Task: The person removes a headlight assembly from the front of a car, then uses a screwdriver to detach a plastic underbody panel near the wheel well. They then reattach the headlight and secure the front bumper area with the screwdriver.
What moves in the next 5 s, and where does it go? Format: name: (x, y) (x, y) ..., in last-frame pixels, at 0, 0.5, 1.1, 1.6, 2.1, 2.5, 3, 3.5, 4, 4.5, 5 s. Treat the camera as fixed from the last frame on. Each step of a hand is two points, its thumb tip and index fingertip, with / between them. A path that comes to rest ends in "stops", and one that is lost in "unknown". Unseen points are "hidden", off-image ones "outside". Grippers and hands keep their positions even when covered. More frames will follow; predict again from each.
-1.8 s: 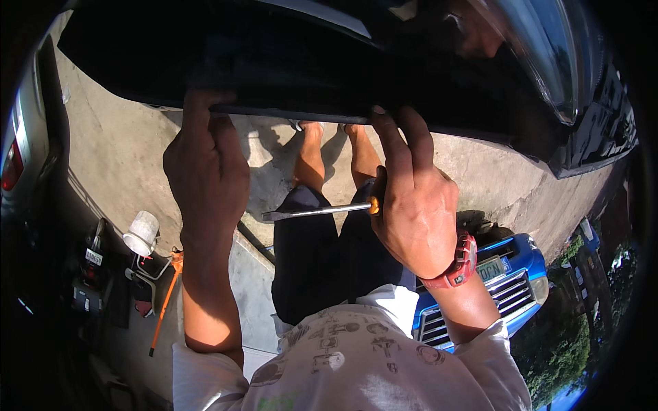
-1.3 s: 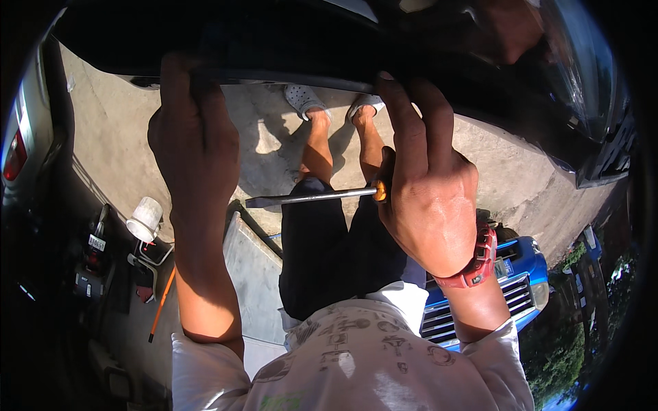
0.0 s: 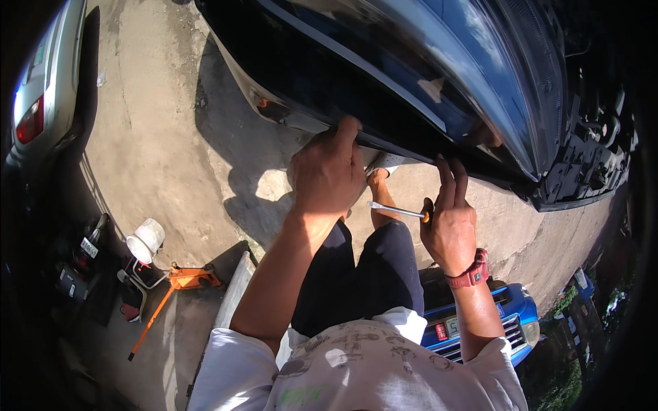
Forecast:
flathead screwdriver with black and orange handle: (411, 214) (416, 191) (438, 246) (471, 268) (518, 255) (583, 227) (603, 211) (608, 192) (612, 186) (613, 179) (613, 172)
left hand: (349, 140)/(353, 124) (342, 125)/(348, 102) (327, 119)/(333, 90) (318, 107)/(319, 81) (304, 124)/(287, 105) (520, 217)/(519, 219) (599, 199)/(591, 197) (594, 190)/(592, 179) (591, 184)/(592, 177) stops
right hand: (432, 205)/(442, 160) (425, 195)/(439, 144) (442, 255)/(461, 216) (469, 274)/(491, 245) (515, 260)/(519, 254) (580, 240)/(581, 234) (603, 221)/(603, 214) (611, 201)/(611, 193) (614, 193)/(614, 183) (618, 181)/(615, 173) (617, 171)/(614, 165)

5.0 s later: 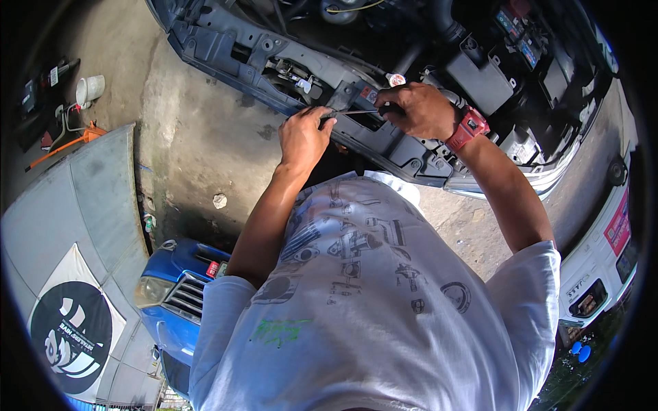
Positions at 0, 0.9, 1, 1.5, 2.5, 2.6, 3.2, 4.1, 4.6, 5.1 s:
flathead screwdriver with black and orange handle: (370, 111) (367, 102) (367, 102) (440, 136) (433, 150) (433, 150) (431, 148) (397, 145) (393, 151) (392, 144)
left hand: (331, 122)/(325, 112) (330, 120)/(322, 112) (329, 119)/(322, 112) (329, 117)/(321, 110) (325, 109)/(314, 113) (326, 110)/(315, 114) (324, 117)/(318, 111) (327, 117)/(316, 110) (329, 117)/(316, 112) (325, 115)/(312, 117)
right hand: (386, 117)/(379, 106) (382, 109)/(377, 92) (382, 107)/(379, 90) (444, 144)/(451, 134) (438, 160)/(446, 146) (438, 161)/(446, 147) (437, 160)/(444, 147) (407, 158)/(414, 144) (401, 162)/(407, 150) (401, 158)/(408, 146)

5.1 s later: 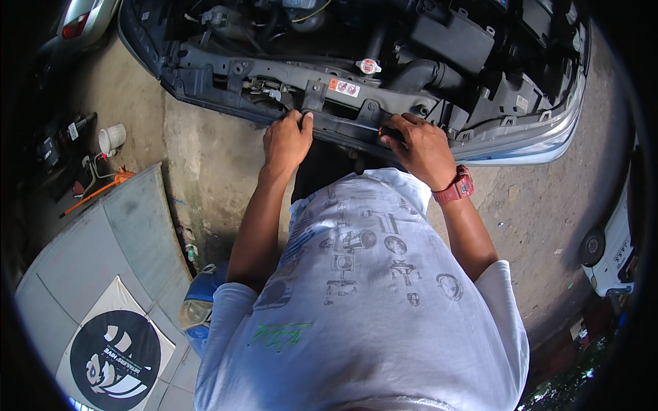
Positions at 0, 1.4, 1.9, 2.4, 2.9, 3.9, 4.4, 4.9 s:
flathead screwdriver with black and orange handle: (372, 128) (340, 94) (334, 96) (332, 94) (329, 93) (332, 92) (332, 94) (336, 83)
right hand: (385, 140)/(391, 126) (354, 93)/(344, 81) (339, 89)/(345, 70) (336, 90)/(345, 71) (333, 89)/(339, 67) (336, 85)/(357, 73) (337, 88)/(354, 75) (341, 81)/(357, 70)

